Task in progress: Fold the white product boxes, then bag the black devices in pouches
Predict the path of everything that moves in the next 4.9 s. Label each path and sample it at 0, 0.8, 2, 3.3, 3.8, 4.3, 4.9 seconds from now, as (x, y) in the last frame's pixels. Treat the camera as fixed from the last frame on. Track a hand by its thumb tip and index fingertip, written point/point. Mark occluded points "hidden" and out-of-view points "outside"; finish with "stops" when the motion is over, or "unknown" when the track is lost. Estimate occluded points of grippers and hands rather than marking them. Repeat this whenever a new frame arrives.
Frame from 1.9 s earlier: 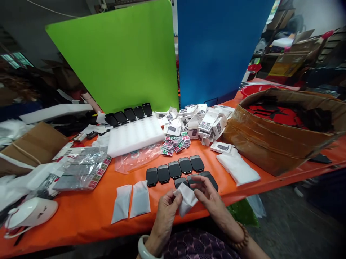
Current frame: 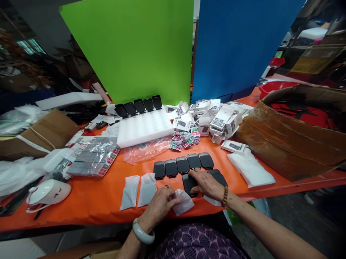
white pouch: (183, 203) (183, 209) (194, 215) (185, 196) (166, 191) (167, 185) (167, 185)
white pouch: (213, 201) (213, 201) (213, 201) (213, 201) (213, 201) (213, 201) (200, 207)
black device: (190, 185) (190, 186) (196, 198) (184, 197) hidden hidden hidden
left hand: (180, 199)/(177, 205) (180, 206)/(181, 208) (193, 209)/(193, 216) (181, 192)/(181, 197) (153, 186)/(151, 186) (169, 188)/(169, 188) (197, 192)/(194, 201)
right hand: (193, 191)/(190, 178) (193, 193)/(190, 177) (196, 200)/(198, 193) (189, 198)/(191, 191) (168, 188)/(170, 183) (176, 170)/(179, 170) (197, 193)/(197, 192)

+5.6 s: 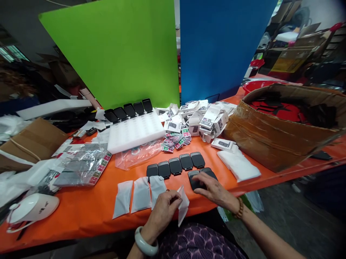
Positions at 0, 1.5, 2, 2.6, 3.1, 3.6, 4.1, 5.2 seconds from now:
white pouch: (183, 205) (189, 216) (192, 228) (194, 216) (197, 215) (185, 194) (179, 193) (174, 193)
black device: (195, 180) (189, 187) (191, 196) (189, 191) (189, 190) (184, 194) hidden hidden
left hand: (183, 201)/(183, 207) (188, 204)/(183, 208) (190, 207)/(185, 210) (188, 203)/(185, 207) (188, 204)/(187, 209) (178, 189)/(175, 195) (171, 177)/(168, 178) (137, 188)/(134, 180)
right hand: (194, 190)/(193, 186) (191, 185)/(195, 179) (195, 202)/(193, 189) (199, 199)/(205, 200) (200, 197)/(205, 196) (191, 187)/(196, 189) (179, 188)/(179, 177) (170, 192)/(168, 182)

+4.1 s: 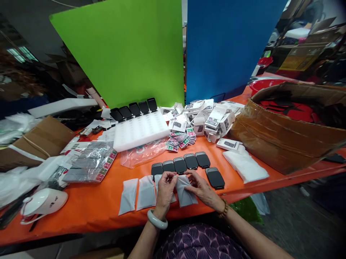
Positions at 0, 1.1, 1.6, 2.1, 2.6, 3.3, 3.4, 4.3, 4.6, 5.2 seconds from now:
white pouch: (158, 183) (158, 183) (162, 180) (167, 179) (171, 183) (170, 185) (171, 184) (175, 184) stops
white pouch: (185, 191) (180, 192) (187, 184) (187, 184) (187, 184) (182, 185) (183, 184) (191, 176) stops
white pouch with device inside: (128, 196) (127, 193) (129, 197) (131, 194) (139, 195) stops
white pouch with device inside: (146, 193) (146, 193) (150, 190) (150, 193) (152, 192) stops
left hand: (177, 176)/(174, 176) (143, 186)/(139, 178) (156, 195)/(153, 182) (141, 189)/(137, 179) (140, 193)/(140, 185) (172, 197)/(174, 184) (173, 197)/(177, 184) (197, 194)/(199, 184) (203, 194)/(204, 183) (214, 176)/(212, 171)
right hand: (185, 187)/(185, 176) (176, 191)/(173, 181) (161, 201)/(161, 196) (160, 201)/(159, 190) (148, 210)/(146, 200) (185, 184)/(181, 180) (184, 183)/(181, 180) (244, 157)/(241, 157) (247, 157)/(245, 158) (223, 186)/(223, 188)

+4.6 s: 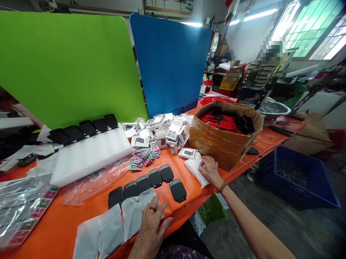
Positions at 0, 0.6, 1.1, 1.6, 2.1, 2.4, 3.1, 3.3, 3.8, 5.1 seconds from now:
white pouch: hidden (167, 195) (172, 222) (177, 239) (173, 218) (172, 218) (176, 224) (174, 242) (165, 240) (168, 199)
black device: (178, 190) (178, 190) (178, 190) (178, 190) (177, 191) (178, 191) (171, 198) (171, 203) (163, 200) hidden
left hand: (166, 216)/(167, 203) (168, 196)/(169, 189) (167, 209)/(168, 213) (168, 209)/(166, 221) (169, 216)/(171, 223) (169, 214)/(171, 221) (170, 220)/(170, 226) (170, 220)/(168, 226) (159, 213)/(154, 218) (145, 196)/(144, 194)
right hand: (203, 165)/(201, 166) (179, 203)/(178, 206) (169, 209)/(173, 214) (183, 212)/(186, 223) (181, 195)/(178, 185) (181, 193)/(180, 186) (173, 196)/(173, 185) (171, 205)/(169, 195) (172, 209)/(175, 199) (167, 199)/(167, 189)

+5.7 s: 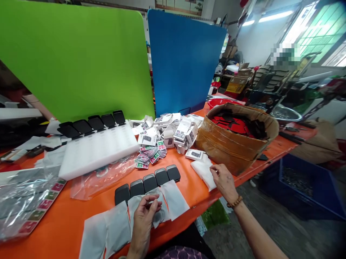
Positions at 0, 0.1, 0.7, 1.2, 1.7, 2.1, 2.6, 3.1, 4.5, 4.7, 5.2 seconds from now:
white pouch: hidden hidden hidden (171, 191) (148, 212) (136, 223) (115, 251) (114, 254) (128, 238) (127, 229) (122, 226)
black device: (122, 194) (122, 194) (122, 194) (122, 194) (122, 194) (122, 194) (122, 194) (121, 199) (132, 216) (128, 231) hidden
left hand: (158, 199)/(157, 199) (160, 199)/(159, 200) (167, 200)/(164, 200) (173, 191)/(175, 189) (148, 206)/(151, 208) (126, 213)/(127, 214) (114, 242)/(116, 245) (109, 249)/(113, 251) (128, 225)/(125, 233) (126, 224)/(124, 233) (121, 222)/(122, 215)
right hand: (211, 170)/(208, 171) (211, 169)/(209, 170) (215, 168)/(214, 170) (183, 200)/(182, 203) (150, 200)/(155, 201) (136, 203)/(145, 208) (126, 204)/(123, 200) (126, 203)/(121, 193) (129, 222)/(128, 216) (132, 229)/(131, 209) (125, 202)/(127, 209)

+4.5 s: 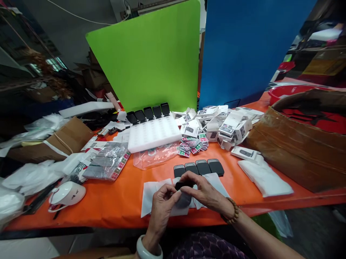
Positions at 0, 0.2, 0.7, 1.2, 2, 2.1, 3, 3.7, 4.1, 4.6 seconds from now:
white pouch: (182, 201) (183, 194) (176, 191) (152, 170) stops
white pouch: hidden hidden hidden hidden hidden hidden (208, 178) (203, 183) (186, 186) (214, 209)
black device: (184, 186) (183, 195) hidden hidden hidden hidden hidden hidden hidden hidden
left hand: (182, 192)/(178, 197) (182, 190)/(180, 195) (175, 188)/(173, 184) (153, 167)/(150, 170) (176, 167)/(167, 164) (185, 171)/(176, 166) (212, 175)/(214, 175) (197, 175)/(197, 180) (188, 173)/(180, 177) (214, 191)/(210, 194)
right hand: (182, 190)/(181, 186) (185, 195)/(183, 181) (178, 174)/(178, 181) (221, 172)/(220, 171) (266, 171)/(262, 169) (265, 170)/(262, 168) (222, 185)/(220, 185) (200, 169)/(201, 173) (256, 181)/(253, 185) (219, 192)/(215, 182)

